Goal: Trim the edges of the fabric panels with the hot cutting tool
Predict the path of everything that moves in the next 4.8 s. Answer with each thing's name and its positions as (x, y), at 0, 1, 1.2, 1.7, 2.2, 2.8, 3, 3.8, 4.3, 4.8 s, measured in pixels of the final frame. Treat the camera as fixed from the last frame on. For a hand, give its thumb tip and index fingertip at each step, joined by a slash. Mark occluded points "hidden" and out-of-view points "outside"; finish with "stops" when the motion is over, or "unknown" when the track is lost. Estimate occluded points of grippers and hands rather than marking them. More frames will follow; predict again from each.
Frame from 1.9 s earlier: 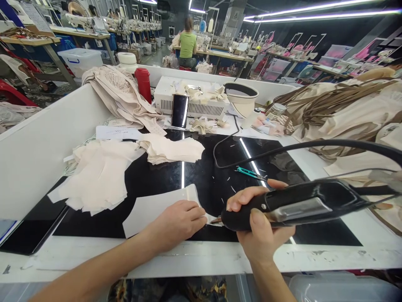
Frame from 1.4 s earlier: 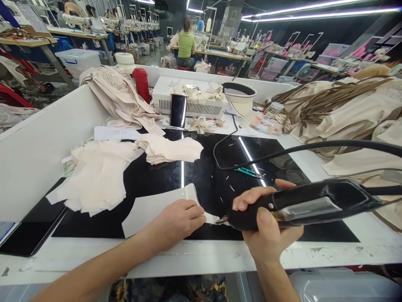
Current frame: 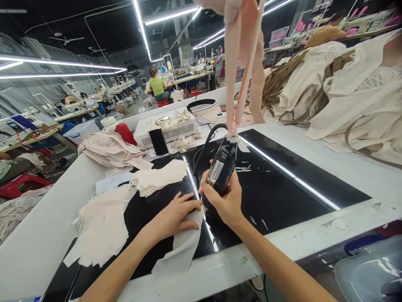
black hot cutting tool: (221, 170) (216, 169) (215, 169) (215, 173) (216, 180) (218, 179) (218, 182) (229, 189) (214, 175) (196, 168)
cream fabric panel: (185, 241) (184, 241) (184, 243) (186, 240) (186, 243) (182, 226) (180, 230) (183, 237) stops
left hand: (198, 229)/(201, 214) (196, 229)/(197, 216) (197, 229)/(197, 217) (197, 231)/(203, 213) (198, 230)/(201, 211) (183, 231)/(190, 231) (177, 221)/(187, 219) (180, 217)/(190, 211) (184, 218)/(191, 214) (184, 218)/(191, 214)
right hand: (200, 182)/(211, 172) (196, 181)/(206, 169) (194, 181)/(205, 170) (193, 188)/(204, 176) (193, 193)/(203, 184) (191, 194)/(205, 179) (192, 198)/(204, 171) (206, 203)/(212, 178) (193, 185)/(206, 163) (179, 177)/(190, 161)

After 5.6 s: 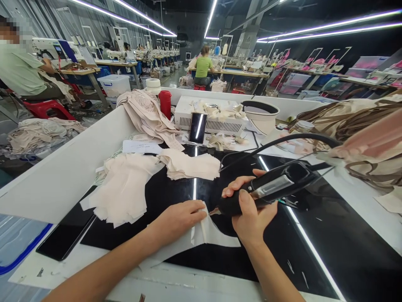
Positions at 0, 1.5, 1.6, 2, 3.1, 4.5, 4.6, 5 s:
black hot cutting tool: (267, 187) (325, 222) (340, 236) hidden (338, 232) (320, 216) (326, 217) hidden
cream fabric panel: (192, 234) (191, 233) (190, 232) (188, 229) (184, 230) (183, 227) (183, 228) (187, 229)
left hand: (197, 214)/(205, 216) (205, 226)/(207, 227) (207, 228)/(210, 229) (206, 233)/(208, 237) (201, 233)/(211, 236) (203, 235)/(211, 234) (203, 234)/(211, 232) (204, 218)/(203, 218)
right hand: (236, 185)/(252, 173) (259, 208)/(275, 191) (268, 217)/(285, 198) (268, 227)/(289, 208) (247, 204)/(265, 191) (242, 198)/(260, 186) (241, 198)/(259, 185) unknown

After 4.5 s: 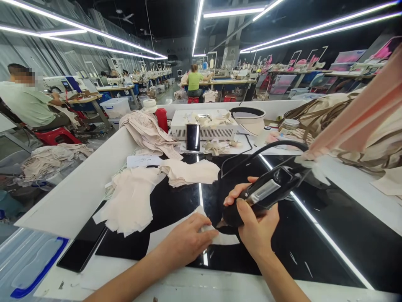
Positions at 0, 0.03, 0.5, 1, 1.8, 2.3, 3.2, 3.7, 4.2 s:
black hot cutting tool: (263, 192) (266, 192) (373, 199) stops
cream fabric panel: (187, 230) (187, 230) (193, 234) (197, 224) (188, 174) stops
cream fabric panel: (130, 198) (130, 198) (130, 198) (130, 198) (130, 198) (136, 204) (173, 246) (184, 244) (181, 225)
left hand: (209, 239)/(217, 237) (209, 238)/(217, 236) (210, 224)/(209, 224) (207, 191)/(209, 187) (181, 166)/(178, 164) (148, 181)/(143, 178) (179, 208)/(169, 215) (196, 215)/(182, 223) (189, 201)/(184, 211)

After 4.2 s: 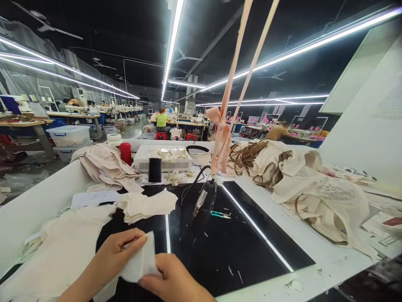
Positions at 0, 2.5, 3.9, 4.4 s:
black hot cutting tool: (204, 200) (193, 207) (225, 231) (227, 231)
cream fabric panel: (135, 263) hidden (152, 260) (153, 261)
right hand: (138, 287)/(151, 288) (171, 222)/(189, 204) (196, 245)/(203, 225) (196, 246)/(204, 226)

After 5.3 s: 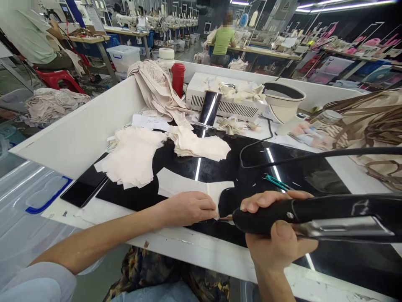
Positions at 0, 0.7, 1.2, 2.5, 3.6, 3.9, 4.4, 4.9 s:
black hot cutting tool: (323, 218) (329, 213) (325, 211) (354, 203) (330, 193) (330, 194) (334, 198) (326, 201)
cream fabric panel: (192, 190) (191, 189) (190, 189) (187, 199) (182, 195) stops
left hand: (212, 214)/(217, 217) (211, 214)/(216, 217) (211, 215)/(215, 218) (212, 216)/(220, 221) (223, 209)/(226, 209) (223, 208)/(227, 209) (221, 208)/(227, 210) (221, 211)/(224, 213)
right hand: (272, 214)/(287, 195) (278, 210)/(293, 192) (267, 204)/(285, 191) (299, 192)/(318, 184) (283, 186)/(301, 178) (283, 189)/(301, 179) (283, 189)/(301, 182) (280, 193)/(296, 184)

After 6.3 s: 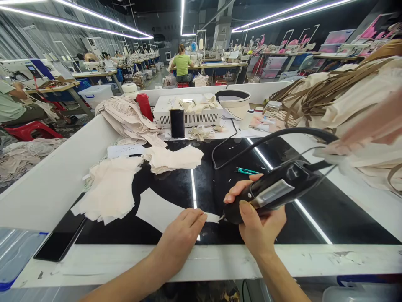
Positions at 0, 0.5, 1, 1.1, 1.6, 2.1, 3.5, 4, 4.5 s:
black hot cutting tool: (273, 190) (274, 190) (256, 180) (254, 179) (266, 181) (258, 187) (274, 208) (278, 217) (271, 197)
left hand: (194, 222)/(207, 217) (196, 224)/(207, 220) (201, 223)/(208, 220) (201, 223)/(208, 220) (196, 222)/(207, 220) (198, 223)/(207, 224) (189, 224)/(199, 227) (198, 238)/(199, 229) (209, 262)/(204, 230)
right hand: (237, 196)/(250, 181) (239, 196)/(251, 180) (224, 185)/(237, 172) (224, 184)/(237, 172) (234, 186)/(247, 173) (225, 191)/(238, 179) (230, 210)/(249, 194) (229, 221)/(245, 201) (229, 202)/(246, 186)

